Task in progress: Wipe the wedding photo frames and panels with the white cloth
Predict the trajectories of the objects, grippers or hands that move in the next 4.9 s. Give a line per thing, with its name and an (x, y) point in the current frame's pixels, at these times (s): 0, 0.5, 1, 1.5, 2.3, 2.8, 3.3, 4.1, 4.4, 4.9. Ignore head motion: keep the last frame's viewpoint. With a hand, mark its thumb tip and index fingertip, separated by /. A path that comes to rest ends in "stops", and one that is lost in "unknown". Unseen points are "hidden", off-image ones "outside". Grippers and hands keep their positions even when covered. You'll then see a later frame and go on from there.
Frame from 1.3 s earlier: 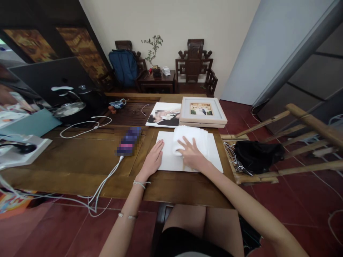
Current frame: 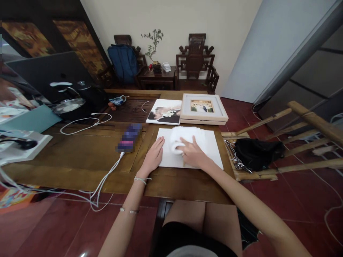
white cloth: (187, 141) (180, 164) (176, 129) (206, 130) (207, 134) (216, 158) (206, 134) (207, 147) (193, 131) (194, 161)
left hand: (163, 148)/(167, 139) (154, 142)/(158, 134) (165, 149)/(167, 140) stops
right hand: (184, 154)/(174, 150) (174, 179)/(167, 178) (170, 136)/(163, 133) (204, 134)/(196, 131) (209, 141)/(200, 140) (222, 173)/(208, 171) (208, 141)/(199, 139) (213, 157)/(202, 155) (189, 141)/(180, 137) (195, 176)/(181, 175)

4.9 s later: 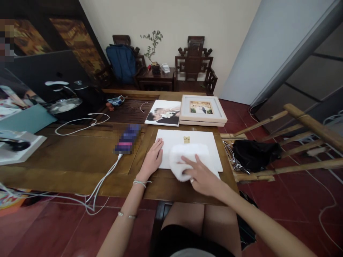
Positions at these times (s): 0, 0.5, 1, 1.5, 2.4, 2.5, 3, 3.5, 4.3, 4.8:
white cloth: (193, 163) (190, 153) (188, 137) (182, 168) (201, 132) (209, 136) (212, 153) (211, 145) (208, 135) (216, 165)
right hand: (194, 178)/(180, 177) (183, 167)/(174, 165) (182, 150)/(174, 145) (177, 186)/(168, 185) (200, 138)/(191, 136) (208, 146)/(198, 143) (217, 166)/(206, 166) (215, 159)/(205, 158) (210, 147)/(200, 145) (224, 180)/(209, 179)

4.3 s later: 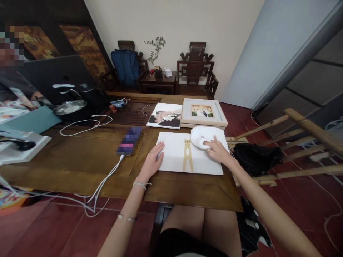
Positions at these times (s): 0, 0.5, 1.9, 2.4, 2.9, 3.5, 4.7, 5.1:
white cloth: (208, 138) (216, 168) (194, 145) (192, 153) (190, 164) (186, 140) (180, 169) (184, 136)
left hand: (164, 153)/(167, 145) (164, 152)/(167, 145) (164, 153)/(166, 145) (164, 153)/(167, 145) (164, 153)/(167, 145) (164, 153)/(167, 145) (155, 147)/(160, 141) (164, 153)/(166, 145)
right hand: (210, 150)/(201, 148) (225, 184)/(210, 182) (189, 161)/(180, 157) (189, 167)/(179, 163) (182, 181)/(174, 178) (178, 152)/(171, 148) (177, 185)/(168, 186) (178, 145)/(169, 142)

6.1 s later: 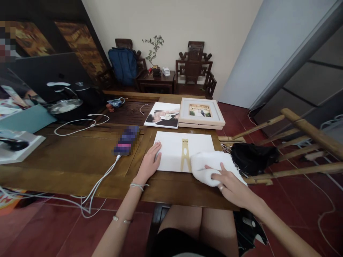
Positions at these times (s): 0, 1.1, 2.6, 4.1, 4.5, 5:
white cloth: (217, 168) (209, 155) (192, 149) (185, 138) (186, 161) (184, 139)
right hand: (222, 183)/(209, 182) (213, 166)/(202, 165) (188, 166)/(177, 162) (181, 152)/(172, 148) (177, 178)/(170, 175) (176, 152)/(169, 147)

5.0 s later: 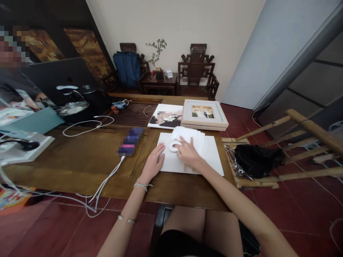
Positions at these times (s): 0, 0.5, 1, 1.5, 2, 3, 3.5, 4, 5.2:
white cloth: (187, 141) (182, 175) (181, 137) (191, 134) (220, 170) (215, 161) (205, 142) (197, 176) (188, 162)
left hand: (165, 154)/(167, 146) (155, 149)/(160, 141) (165, 154)/(168, 147) stops
right hand: (179, 153)/(172, 148) (175, 195)/(167, 193) (173, 146)/(167, 143) (190, 140)/(181, 140) (224, 187)/(214, 188) (217, 172)/(207, 171) (203, 149)/(195, 149) (192, 194)/(180, 193) (181, 173)/(174, 171)

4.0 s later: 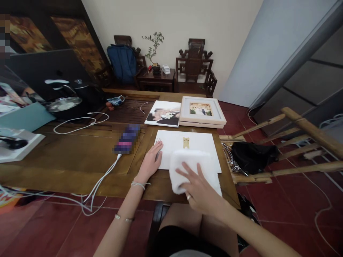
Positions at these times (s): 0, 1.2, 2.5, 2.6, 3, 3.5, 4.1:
white cloth: (195, 173) (185, 159) (173, 142) (168, 153) (184, 147) (174, 131) (214, 165)
left hand: (162, 152)/(165, 144) (162, 152)/(165, 144) (148, 143)/(153, 136) (140, 142)/(149, 135) (162, 150)/(164, 143) stops
right hand: (190, 191)/(178, 190) (179, 170)/(171, 169) (164, 155)/(159, 150) (161, 170)/(156, 168) (181, 159)/(174, 157) (167, 135)/(160, 133) (218, 178)/(209, 181)

